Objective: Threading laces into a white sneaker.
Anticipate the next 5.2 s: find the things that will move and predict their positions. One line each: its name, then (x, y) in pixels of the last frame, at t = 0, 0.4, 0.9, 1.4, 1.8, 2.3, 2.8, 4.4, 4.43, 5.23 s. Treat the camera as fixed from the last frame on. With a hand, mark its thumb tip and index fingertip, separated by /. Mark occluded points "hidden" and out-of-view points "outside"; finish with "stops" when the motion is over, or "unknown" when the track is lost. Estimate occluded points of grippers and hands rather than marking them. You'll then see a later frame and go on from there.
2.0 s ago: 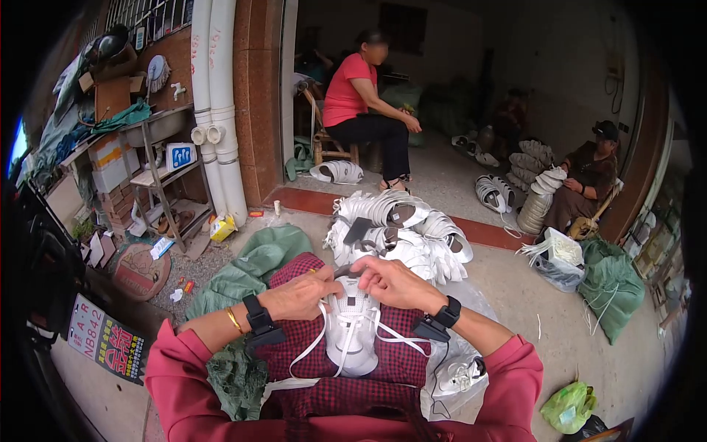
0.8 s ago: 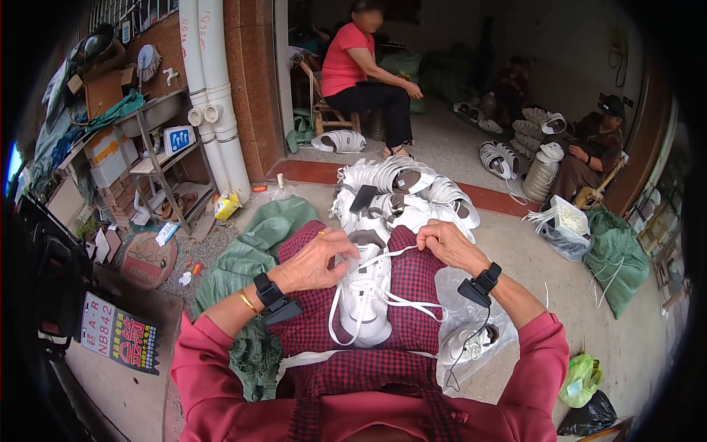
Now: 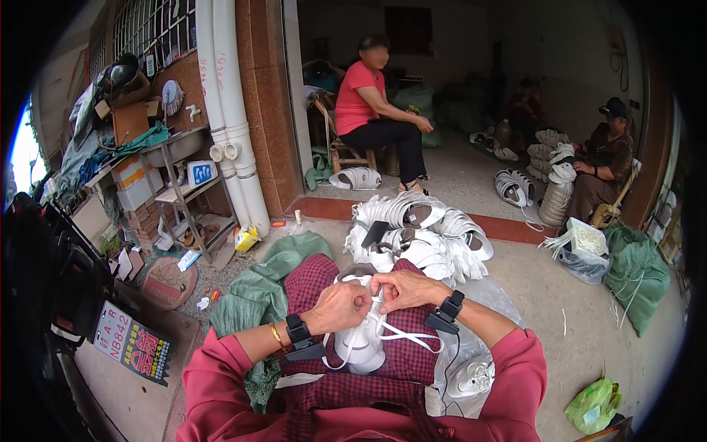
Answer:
white flat shoelace: (373, 317) (374, 324) (367, 319) (354, 317) (354, 315) (368, 319) (359, 321) (364, 322) (364, 322) (354, 317)
left hand: (364, 306)/(363, 302) (365, 313)/(369, 310) (346, 298)/(348, 294) (309, 272)/(310, 270) (325, 265)/(326, 259) (364, 298)/(364, 291) (352, 264)/(351, 268) (356, 297)/(358, 263) (356, 297)/(356, 265) (302, 295)/(298, 292)
right hand: (381, 314)/(376, 294) (380, 317)/(381, 301) (382, 310)/(383, 300) (345, 283)/(339, 280) (345, 279)/(341, 289) (393, 298)/(385, 298) (375, 307)/(373, 306) (371, 308)/(370, 308) (371, 307)/(371, 308) (368, 296)/(368, 294)

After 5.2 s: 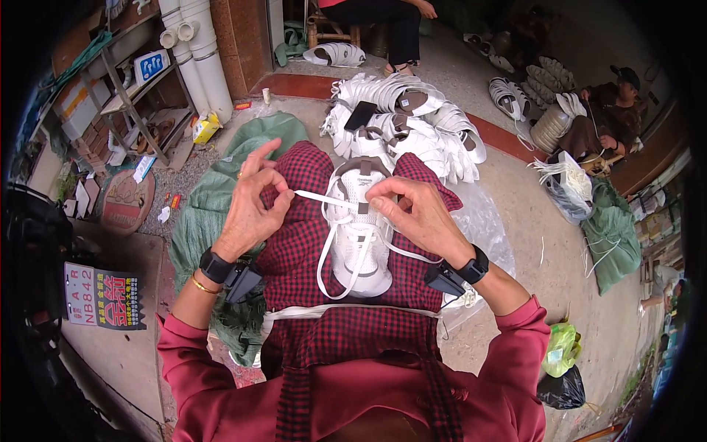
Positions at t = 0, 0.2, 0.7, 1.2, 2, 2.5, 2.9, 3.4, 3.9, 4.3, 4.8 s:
white flat shoelace: (358, 227) (356, 224) (334, 219) (327, 218) (356, 226) (356, 227) (356, 223) (360, 224) (356, 222) (355, 235) (370, 215)
left hand: (288, 197)/(282, 193) (261, 182)/(256, 181) (171, 144)/(164, 141) (164, 139)/(156, 136) (337, 197)/(340, 176) (330, 200)/(329, 183) (328, 210)/(334, 194) (323, 190)/(311, 200) (296, 179)/(292, 168) (352, 218)/(344, 210) (339, 200)/(337, 192)
right hand: (378, 200)/(375, 196) (381, 185)/(371, 179) (405, 208)/(383, 186) (392, 223)/(378, 215) (392, 233)/(388, 224) (386, 229)/(379, 224) (393, 218)/(381, 204) (395, 224)/(388, 210) (400, 213)/(390, 201) (368, 220)/(367, 209) (424, 182)/(430, 212)

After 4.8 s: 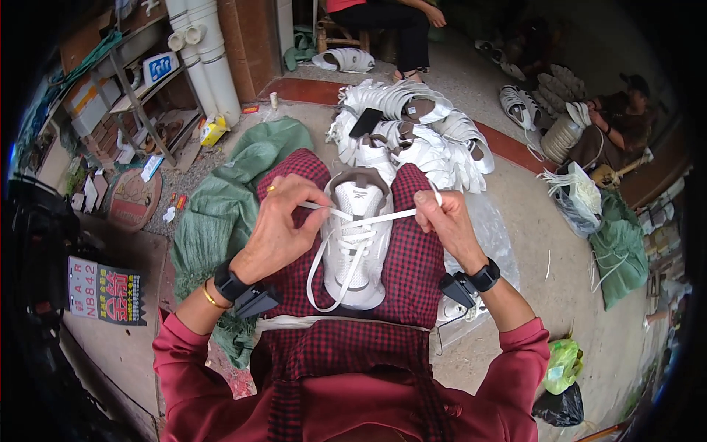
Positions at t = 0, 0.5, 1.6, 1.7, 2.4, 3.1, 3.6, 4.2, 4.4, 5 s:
white flat shoelace: (355, 228) (342, 224) (346, 225) (346, 227) (360, 238) (338, 224) (338, 233) stops
left hand: (323, 213)/(320, 205) outside/(427, 431) (276, 220)/(254, 226) (284, 217)/(273, 215) (352, 230)/(356, 231) (246, 222)/(262, 216) (272, 233)/(283, 226) (290, 224)/(296, 217) (261, 218)/(268, 208) (313, 230)/(318, 225)
right hand: (411, 193)/(419, 224) (390, 207)/(397, 229) (412, 189)/(402, 218) (407, 193)/(402, 222) (389, 224)/(386, 226) (405, 150)/(396, 152) (364, 189)/(363, 178) (361, 222)/(353, 189) (364, 226)/(351, 187) (366, 224)/(351, 183)

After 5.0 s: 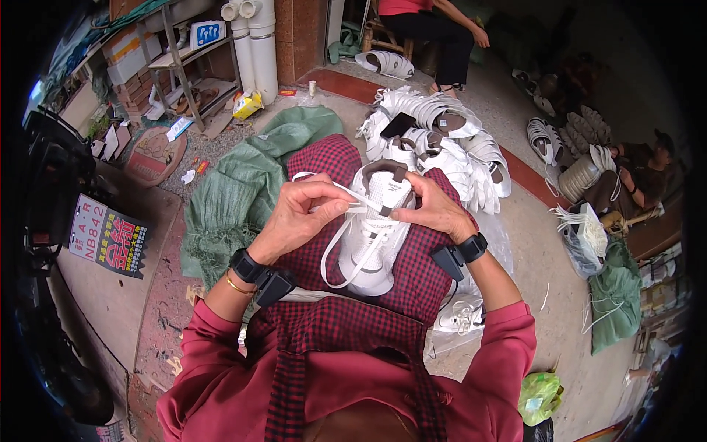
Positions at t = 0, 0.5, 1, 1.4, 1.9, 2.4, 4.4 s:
white flat shoelace: (366, 215) (371, 220) (373, 222) (373, 221) (374, 223) (376, 220) (386, 219)
left hand: (347, 207)/(352, 204) (362, 218)/(365, 215) (362, 221)/(364, 218) (363, 216)/(364, 215) (361, 214)/(360, 211) (354, 212)/(352, 210) (369, 214)/(381, 196)
right hand: (393, 216)/(385, 176) (392, 216)/(385, 178) (395, 216)/(388, 182) (394, 216)/(388, 182) (392, 217)/(386, 181) (398, 200)/(397, 173) (398, 190)/(394, 171)

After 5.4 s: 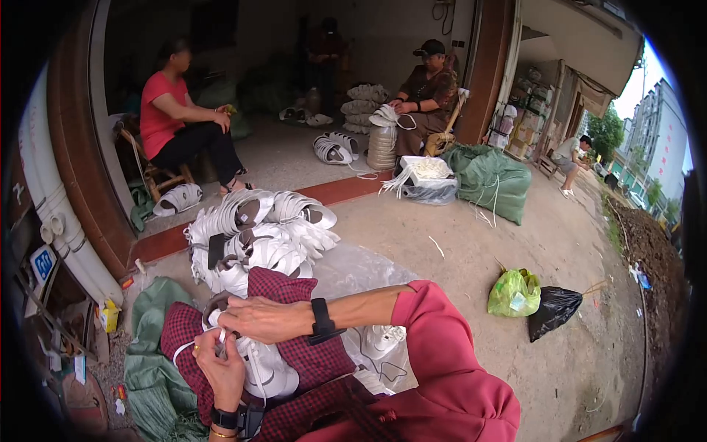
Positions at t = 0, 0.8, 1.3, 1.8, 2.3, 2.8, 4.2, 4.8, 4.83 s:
white flat shoelace: (247, 348) (253, 334) (245, 337) stops
left hand: (228, 339)/(223, 337) (175, 368)/(171, 370) (225, 328)/(216, 312) (223, 325)/(218, 316) (224, 313)/(217, 308) (150, 302)/(181, 292) (127, 339)/(160, 324) (167, 327)/(167, 323) (173, 328)/(167, 322)
right hand: (246, 332)/(233, 324) (359, 247)/(355, 246) (265, 323)/(266, 316) (274, 288)/(285, 299) (244, 312)/(245, 297) (259, 302)/(253, 294) (257, 281)/(254, 288) (283, 301)/(285, 285) (284, 299)/(287, 283)

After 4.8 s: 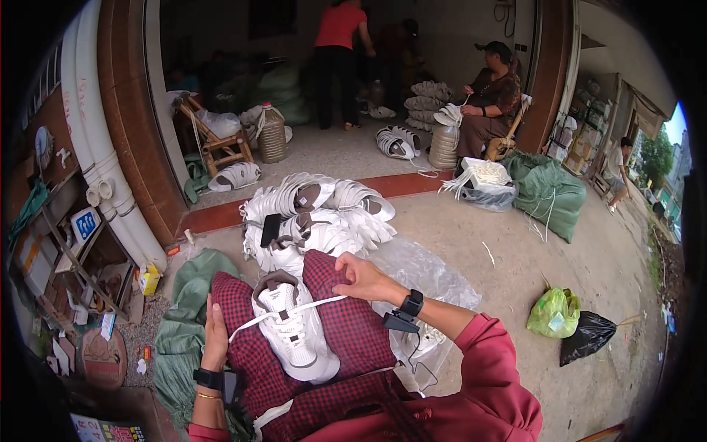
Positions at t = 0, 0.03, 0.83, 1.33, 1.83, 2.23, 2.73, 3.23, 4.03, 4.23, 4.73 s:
left hand: (209, 301)/(210, 296) (216, 303)/(210, 295) (261, 317)/(256, 308) (260, 317)/(257, 310) (166, 335)/(164, 323) (94, 355)/(91, 343) (194, 312)/(186, 298) (256, 314)/(254, 310) (265, 325)/(259, 317) (267, 320)/(262, 312) (262, 322)/(262, 305)
right hand: (334, 289)/(338, 274) (335, 287)/(340, 271) (317, 283)/(325, 281) (324, 297)/(323, 287) (368, 270)/(363, 266) (448, 210)/(448, 207) (391, 259)/(386, 253) (313, 303)/(313, 298) (313, 308)/(313, 305) (312, 304)/(311, 299) (307, 307)/(294, 299)

